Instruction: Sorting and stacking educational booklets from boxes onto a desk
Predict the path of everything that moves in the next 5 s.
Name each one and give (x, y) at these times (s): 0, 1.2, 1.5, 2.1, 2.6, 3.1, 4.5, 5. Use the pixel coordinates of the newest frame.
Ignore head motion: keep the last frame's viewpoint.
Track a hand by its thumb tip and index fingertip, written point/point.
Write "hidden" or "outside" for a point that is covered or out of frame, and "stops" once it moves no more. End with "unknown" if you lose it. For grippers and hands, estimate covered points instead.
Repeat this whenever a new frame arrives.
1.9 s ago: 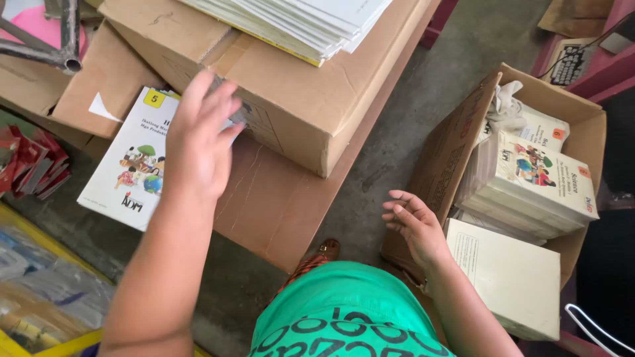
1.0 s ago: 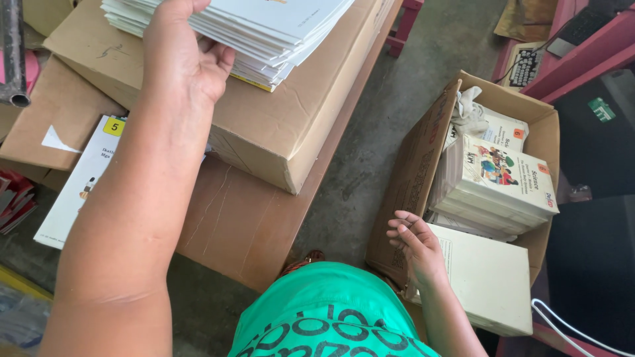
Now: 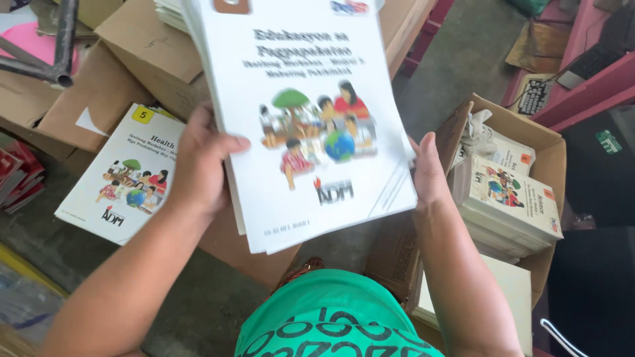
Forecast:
bundle of Edukasyon sa Pagpapakatao booklets: (308, 119) (222, 202) (231, 204) (240, 201) (249, 197) (253, 194) (147, 203) (136, 183)
left hand: (249, 140)/(235, 106) (217, 218)/(170, 178) (209, 218)/(154, 180) (220, 219)/(175, 184) (165, 173)/(177, 170) (163, 199)/(164, 149) (114, 254)/(121, 247) (101, 207)/(98, 219)
right hand: (428, 133)/(385, 127) (291, 229)/(308, 193) (277, 224)/(294, 191) (286, 226)/(310, 182) (295, 224)/(314, 175) (294, 225)/(308, 196) (237, 239)/(240, 209) (276, 237)/(277, 217)

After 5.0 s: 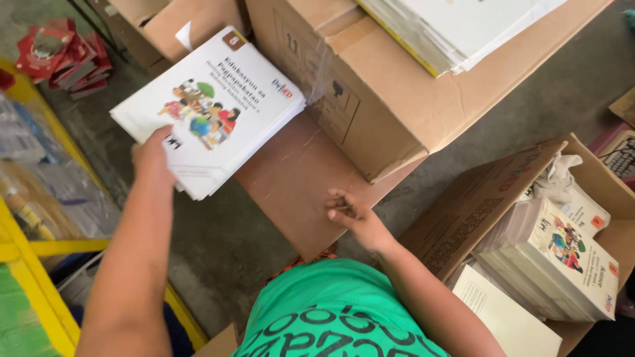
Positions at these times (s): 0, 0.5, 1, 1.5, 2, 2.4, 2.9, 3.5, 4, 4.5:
bundle of Edukasyon sa Pagpapakatao booklets: (208, 112) (218, 97) (221, 113) (216, 103) (216, 80) stops
bundle of Science Module 7 booklets: (461, 20) (461, 20) (461, 20) (461, 20) (461, 20) (461, 20) outside (427, 36) (577, 16) (577, 8)
left hand: (174, 125)/(166, 135) (212, 73)/(154, 21) (287, 80)/(268, 38) (245, 173)/(240, 128) (360, 46)/(332, 28) outside outside (366, 62)/(353, 30) (406, 71)/outside outside
right hand: (328, 212)/(331, 192) (387, 192)/(381, 173) (448, 220)/(449, 203) (411, 202)/(409, 188) (491, 144)/(498, 126) (501, 59)/(533, 23) (482, 52)/(514, 21) (549, 75)/(553, 52) (613, 106)/outside (630, 65)/outside

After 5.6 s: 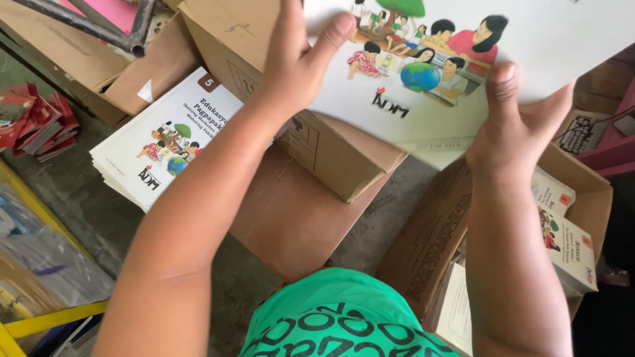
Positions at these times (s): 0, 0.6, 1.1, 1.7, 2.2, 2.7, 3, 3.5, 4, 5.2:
bundle of Science Module 7 booklets: (437, 55) (239, 134) (215, 181) (205, 158) (194, 150) (167, 151) (167, 151) (167, 151) hidden hidden
left hand: (345, 19)/outside (156, 131)/(142, 107) (159, 165)/(153, 160) (165, 143)/(151, 115) (131, 176)/(83, 185) (140, 184)/(88, 167) (392, 271)/(398, 264) (542, 271)/(509, 270) (626, 236)/(597, 236) (607, 141)/(606, 143)
right hand: (503, 71)/(550, 28) (273, 179)/(279, 144) (248, 216)/(239, 211) (219, 187)/(246, 177) (216, 164)/(244, 156) (267, 203)/(264, 191) (387, 238)/(371, 224) (505, 325)/(495, 309) (609, 337)/(599, 316) outside

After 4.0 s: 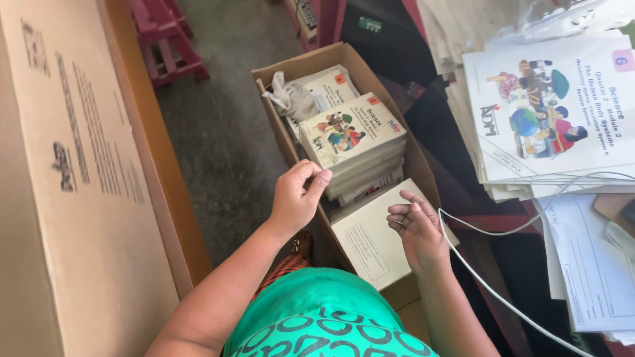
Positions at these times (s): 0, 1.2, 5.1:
left hand: (330, 171)/(322, 186) (275, 65)/(278, 64) outside
right hand: (417, 206)/(403, 192) (394, 138)/(381, 126) (297, 88)/(309, 88)

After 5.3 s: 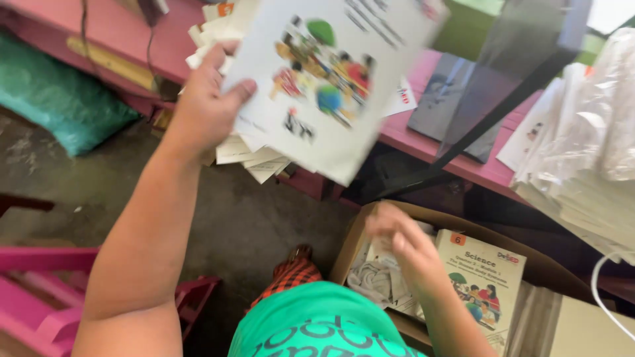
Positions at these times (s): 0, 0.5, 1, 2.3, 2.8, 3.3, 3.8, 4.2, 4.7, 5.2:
Music Modyul 2 booklet: (327, 67) (346, 152) (345, 157) hidden hidden hidden hidden hidden hidden hidden
Music Modyul 1 booklet: hidden (286, 34) outside (341, 167) (383, 190) hidden hidden hidden hidden hidden
Edukasyon sa Pagpapakatao booklet: hidden hidden (335, 43) (301, 36) (325, 126) (336, 171) (339, 171) (349, 180) hidden hidden
Music Modyul 5 booklet: hidden hidden hidden hidden (272, 23) (300, 48) (283, 34) (297, 33) (332, 165) (332, 168)
Filipino booklet: hidden hidden hidden hidden hidden hidden (333, 73) (333, 73) (333, 73) (291, 67)
left hand: (258, 83)/(255, 59) (278, 54)/(246, 17) outside (268, 5)/outside (274, 83)/(282, 60) (282, 56)/(251, 13) (248, 23)/(234, 8) outside (292, 110)/(289, 79) (256, 38)/(241, 23)
right hand: (401, 239)/(386, 215) (372, 176)/(371, 163) (375, 184)/(374, 174) (377, 189)/(376, 180) (397, 180)/(377, 169) (367, 187)/(370, 174) (368, 186)/(371, 174) (371, 187)/(373, 176) (363, 179)/(367, 176) (366, 180)/(369, 177)

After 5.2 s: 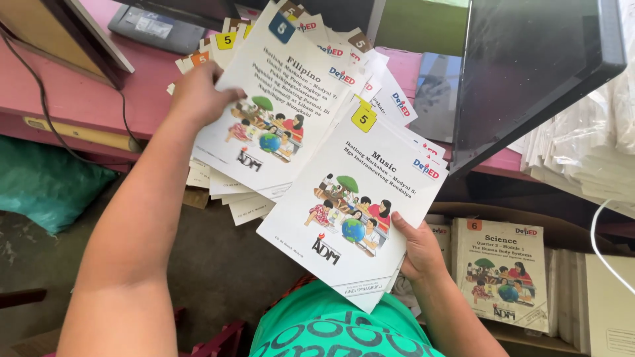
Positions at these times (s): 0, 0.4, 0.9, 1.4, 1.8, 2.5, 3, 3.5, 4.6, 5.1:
Music Modyul 5 booklet: (353, 204) (364, 220) hidden hidden hidden hidden hidden hidden hidden hidden
Filipino booklet: (276, 107) (308, 92) (352, 213) (353, 211) (351, 211) hidden hidden hidden hidden hidden
Physical Education booklet: hidden hidden (282, 103) (267, 91) (254, 62) (354, 209) (354, 211) hidden hidden hidden
Health Gateway Drugs booklet: hidden hidden hidden hidden hidden (280, 95) (258, 52) (355, 205) (375, 273) hidden
Health Gateway Drugs booklet: hidden hidden hidden hidden hidden hidden (292, 156) (292, 156) (330, 153) (355, 212)
left hand: (240, 93)/(221, 81) (225, 55)/(227, 41) (283, 121)/(253, 89) (221, 83)/(204, 78) (169, 4)/(159, 7) (262, 109)/(217, 104) (212, 31)/(190, 7) (325, 186)/(316, 150) (267, 128)/(266, 98) (269, 115)/(243, 81)
right hand: (389, 207)/(389, 202) (409, 206)/(394, 196) (392, 217)/(388, 200) (393, 217)/(388, 201) (393, 218)/(387, 202) (386, 209)/(387, 205) (391, 216)/(387, 205) (401, 206)/(386, 200) (412, 205)/(392, 204) (389, 212)/(387, 207)

